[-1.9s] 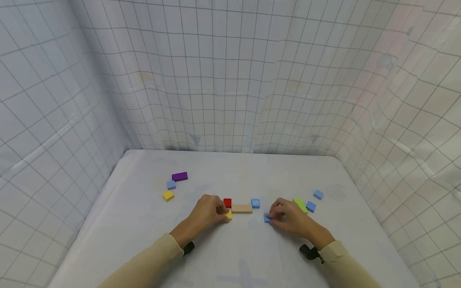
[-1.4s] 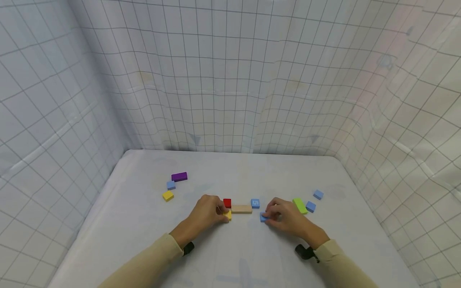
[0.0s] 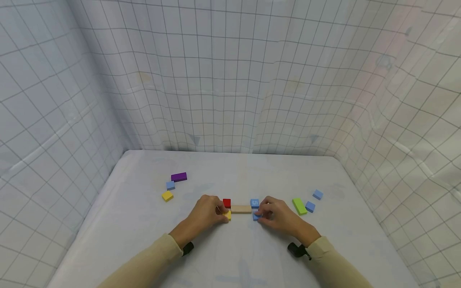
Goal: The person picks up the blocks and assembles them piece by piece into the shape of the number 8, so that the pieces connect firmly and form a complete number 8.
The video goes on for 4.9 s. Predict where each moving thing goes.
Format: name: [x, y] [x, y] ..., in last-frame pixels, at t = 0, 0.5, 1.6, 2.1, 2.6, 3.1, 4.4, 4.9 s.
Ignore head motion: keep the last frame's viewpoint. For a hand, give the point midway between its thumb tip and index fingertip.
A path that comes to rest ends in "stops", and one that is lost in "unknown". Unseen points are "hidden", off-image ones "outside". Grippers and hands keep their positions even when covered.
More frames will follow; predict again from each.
right hand: [251, 219] [249, 219] [249, 219] [249, 219] [251, 218] [261, 216] [300, 207] [301, 207]

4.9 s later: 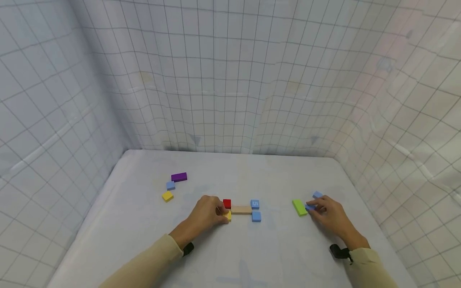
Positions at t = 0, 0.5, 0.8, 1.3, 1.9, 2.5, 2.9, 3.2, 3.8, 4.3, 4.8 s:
small blue square block: [310, 207] [311, 209] [312, 210] [313, 212] [312, 217] [307, 222] [300, 223] [294, 224] [283, 224] [275, 225] [267, 228]
right hand: [301, 208] [303, 209] [303, 210] [304, 213] [303, 218] [298, 224] [290, 225] [285, 226] [274, 226] [266, 227] [259, 228]

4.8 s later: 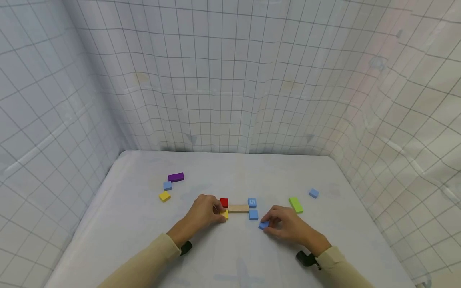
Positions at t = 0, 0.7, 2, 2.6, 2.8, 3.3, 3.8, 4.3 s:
left hand: [217, 217] [217, 217] [218, 217] [218, 217] [219, 216] [218, 215] [210, 210] [175, 193]

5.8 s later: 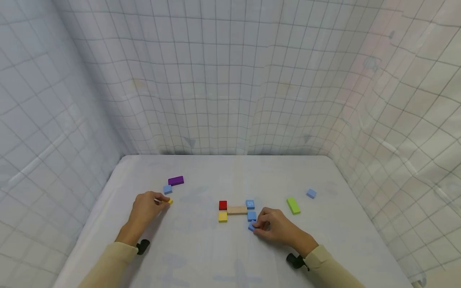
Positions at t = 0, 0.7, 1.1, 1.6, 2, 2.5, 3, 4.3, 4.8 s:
small yellow square block: [169, 202] [175, 208] [183, 211] [194, 218] [201, 221] [207, 226] [213, 229] [222, 228] [223, 228]
left hand: [161, 203] [168, 209] [176, 214] [187, 221] [194, 225] [201, 228] [206, 231] [214, 231] [215, 230]

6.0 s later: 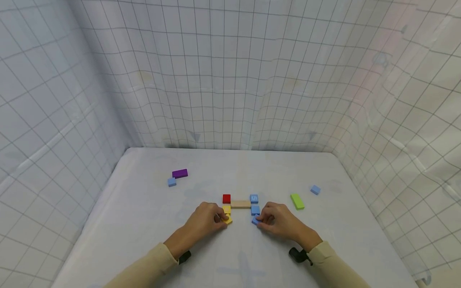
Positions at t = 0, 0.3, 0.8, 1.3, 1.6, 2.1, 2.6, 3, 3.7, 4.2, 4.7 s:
lime green rectangular block: [297, 201] [297, 201] [297, 201] [297, 201] [297, 201] [297, 201] [297, 201] [296, 200] [294, 203] [286, 211] [280, 219]
right hand: [251, 224] [251, 224] [250, 222] [250, 222] [251, 223] [263, 213] [287, 200] [290, 202] [287, 206] [281, 213] [275, 221]

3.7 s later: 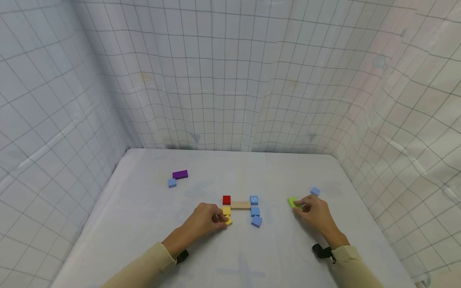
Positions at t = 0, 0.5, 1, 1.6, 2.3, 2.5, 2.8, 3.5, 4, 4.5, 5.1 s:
lime green rectangular block: [294, 204] [286, 212] [280, 220] [275, 229] [264, 238] [262, 239] [257, 240] [247, 239] [241, 235] [241, 230] [240, 227]
right hand: [287, 208] [281, 215] [275, 223] [270, 230] [260, 239] [257, 241] [253, 243] [244, 242] [238, 237] [237, 232] [237, 229]

